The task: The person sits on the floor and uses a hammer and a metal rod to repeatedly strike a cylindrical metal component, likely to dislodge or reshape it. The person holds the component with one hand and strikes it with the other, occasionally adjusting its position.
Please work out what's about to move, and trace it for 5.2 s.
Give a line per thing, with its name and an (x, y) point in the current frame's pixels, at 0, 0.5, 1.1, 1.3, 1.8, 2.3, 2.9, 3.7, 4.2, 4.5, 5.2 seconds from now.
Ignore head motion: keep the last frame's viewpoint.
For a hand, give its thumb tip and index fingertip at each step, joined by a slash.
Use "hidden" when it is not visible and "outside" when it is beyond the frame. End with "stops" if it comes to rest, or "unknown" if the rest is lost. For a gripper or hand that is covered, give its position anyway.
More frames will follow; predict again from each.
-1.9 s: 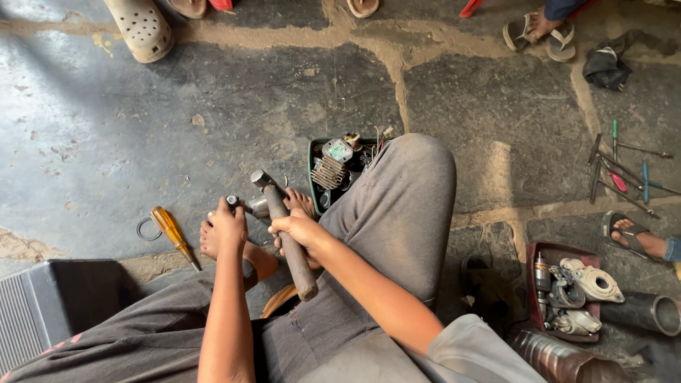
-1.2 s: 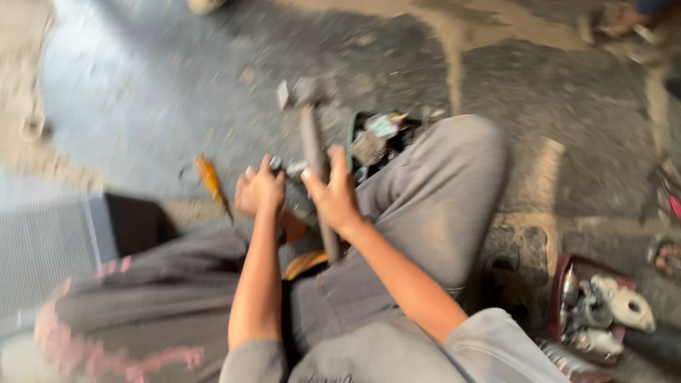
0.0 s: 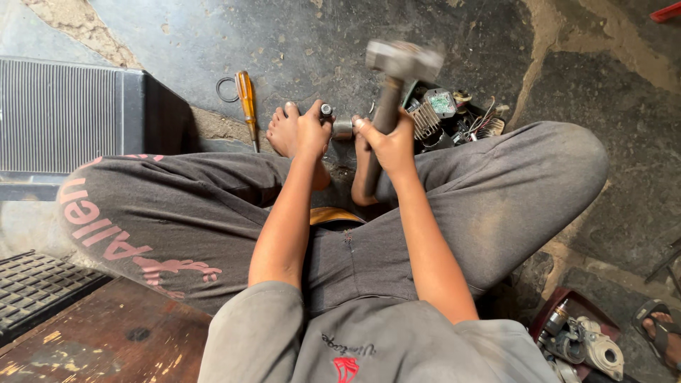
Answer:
sledge hammer with wooden handle: (389, 101) (362, 112) (363, 113) (362, 116) (353, 112) (349, 119) (347, 125) (357, 115) (356, 115) (355, 117) (357, 122)
left hand: (328, 118)/(316, 104) (324, 122)/(314, 111) (328, 120)/(313, 115) (328, 119)/(311, 116) (327, 120)/(305, 114) (325, 123)/(311, 112) (329, 116)/(314, 110) (331, 117)/(298, 110) (337, 112)/(331, 101) stops
right hand: (361, 117)/(372, 118) (349, 139)/(361, 124) (349, 140)/(362, 127) (350, 144)/(365, 132) (344, 125)/(367, 122) (340, 133)/(363, 127) (342, 135)/(364, 122) (350, 143)/(371, 134) (347, 141)/(368, 132) (348, 142)/(368, 127) (351, 146)/(370, 121)

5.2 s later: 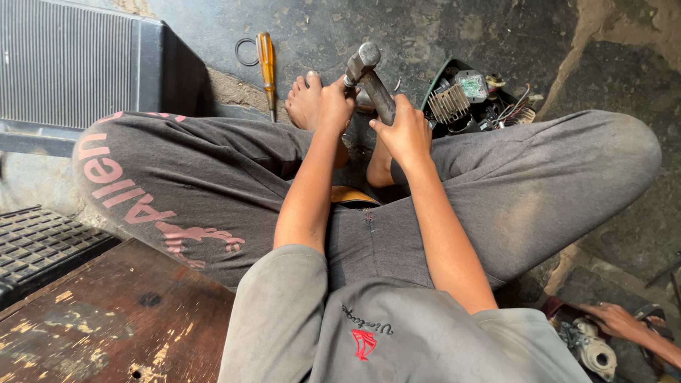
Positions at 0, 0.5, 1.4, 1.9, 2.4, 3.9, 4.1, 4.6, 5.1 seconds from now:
sledge hammer with wooden handle: (381, 98) (380, 91) (405, 78) (389, 86) (376, 100) (434, 101) (433, 103) (429, 101) (421, 100)
metal rod: (349, 88) (351, 84) (343, 65) (353, 79) (354, 89) (363, 100) (366, 102) (336, 94) (356, 101)
cylindrical metal component: (365, 100) (365, 100) (365, 100) (365, 100) hidden (371, 101) (374, 103) (367, 108) (371, 116)
left hand: (357, 88)/(354, 75) (358, 87)/(353, 80) (355, 63)/(346, 61) (362, 80)/(357, 74) (360, 87)/(358, 77) (366, 105)/(364, 96) (377, 109)/(367, 104) (342, 82)/(318, 73) (360, 88)/(352, 90)
right hand: (372, 124)/(394, 98) (378, 115)/(395, 98) (392, 105)/(412, 95) (382, 113)/(401, 100) (378, 117)/(395, 101) (413, 99)/(423, 104) (413, 99)/(423, 105) (409, 98)/(419, 102) (400, 95)/(406, 102)

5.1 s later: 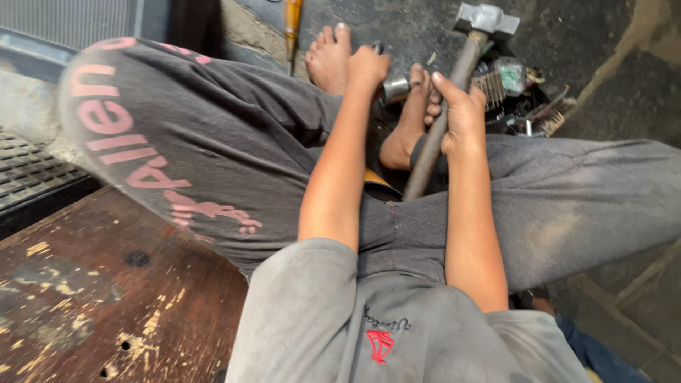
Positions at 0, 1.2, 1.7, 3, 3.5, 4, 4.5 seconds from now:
sledge hammer with wooden handle: (458, 83) (456, 87) (457, 89) (441, 81) (439, 77) (440, 80) (433, 80)
metal rod: (378, 66) (367, 84) (371, 73) (382, 21) (386, 33) (383, 38) (373, 42)
cylindrical metal component: (395, 88) (394, 86) (395, 73) (399, 68) stops
left hand: (386, 52)/(375, 52) (395, 66)/(384, 65) (389, 54)/(383, 54) (388, 21)/(382, 15) (395, 34)/(389, 29) (392, 42)/(386, 37) (381, 45)/(364, 34)
right hand: (437, 73)/(441, 82) (438, 77)/(433, 80) (438, 84)/(443, 86) (425, 67)/(426, 71) (422, 65)/(422, 68) (423, 66)/(425, 71) (414, 68)/(420, 69)

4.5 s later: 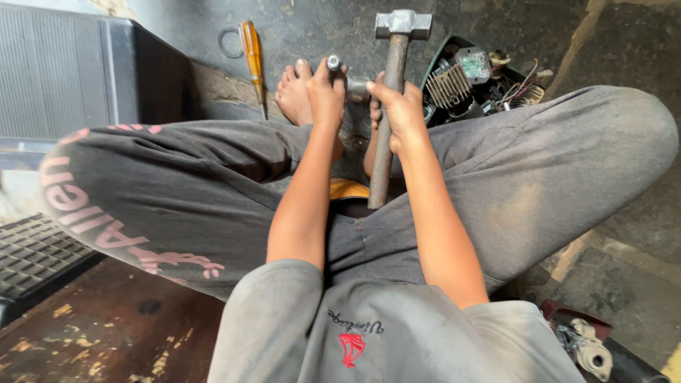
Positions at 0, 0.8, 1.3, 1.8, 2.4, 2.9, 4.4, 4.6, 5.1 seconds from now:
sledge hammer with wooden handle: (393, 89) (391, 93) (385, 91) (384, 93) (385, 94) (387, 76) (373, 97) (393, 70) (416, 58)
left hand: (342, 68)/(324, 63) (345, 72)/(334, 65) (340, 76)/(312, 73) (347, 75)/(332, 71) (350, 72)/(334, 71) (349, 74)/(337, 69) (331, 77)/(314, 63) (344, 81)/(329, 73) (337, 92)/(322, 87)
right hand: (370, 83)/(378, 82) (366, 89)/(375, 89) (362, 98)/(374, 97) (362, 98)/(374, 95) (362, 97)/(373, 93) (373, 91)/(388, 88) (372, 102)/(380, 81) (387, 85)/(406, 67) (404, 73)/(416, 67)

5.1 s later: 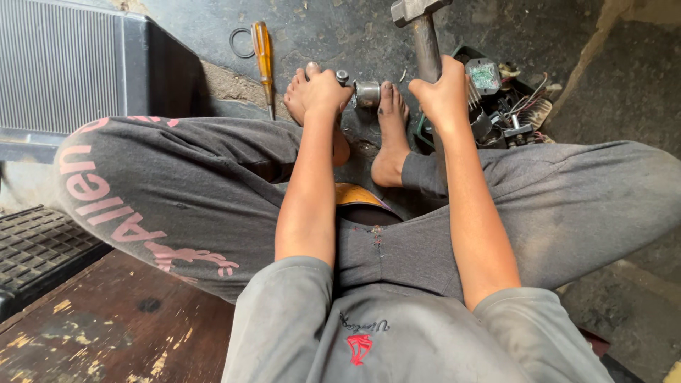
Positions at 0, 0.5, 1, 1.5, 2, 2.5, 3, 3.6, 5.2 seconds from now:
sledge hammer with wooden handle: (430, 66) (420, 62) (399, 84) (385, 102) (412, 72) (547, 115) (517, 109) (512, 111) (470, 96)
metal rod: (342, 80) (341, 81) (347, 87) (348, 86) (345, 78) (336, 54) (344, 97) (349, 86) (350, 112)
left hand: (346, 96)/(332, 90) (355, 76)/(340, 69) (362, 81)/(353, 79) (351, 79)/(332, 76) (352, 77)/(332, 75) (351, 48)/(343, 60) (361, 99)/(350, 92) (375, 87)/(366, 93) (365, 109)/(357, 101)
right hand: (416, 81)/(428, 75) (410, 83)/(424, 73) (391, 102)/(405, 91) (381, 112)/(390, 87) (401, 86)/(421, 65) (496, 115)/(515, 115) (469, 119)/(493, 118) (468, 119)/(489, 120) (441, 104)/(453, 95)

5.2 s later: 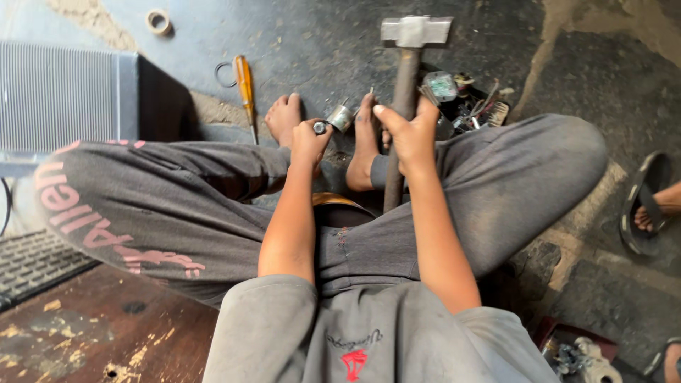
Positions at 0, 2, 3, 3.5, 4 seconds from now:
sledge hammer with wooden handle: (404, 98) outside (468, 37) (495, 69) (508, 80)
metal rod: (319, 130) (311, 91) (315, 91) (311, 88) (319, 86)
cylindrical metal component: (340, 118) (341, 92) stops
left hand: (332, 126)/(325, 119) (326, 84)/(315, 75) (328, 86)/(319, 81) (322, 85)/(316, 79) (329, 82)/(322, 77)
right hand: (379, 107)/(391, 99) outside (487, 4)/(506, 12) (503, 44)/(537, 50) (527, 62)/(560, 68)

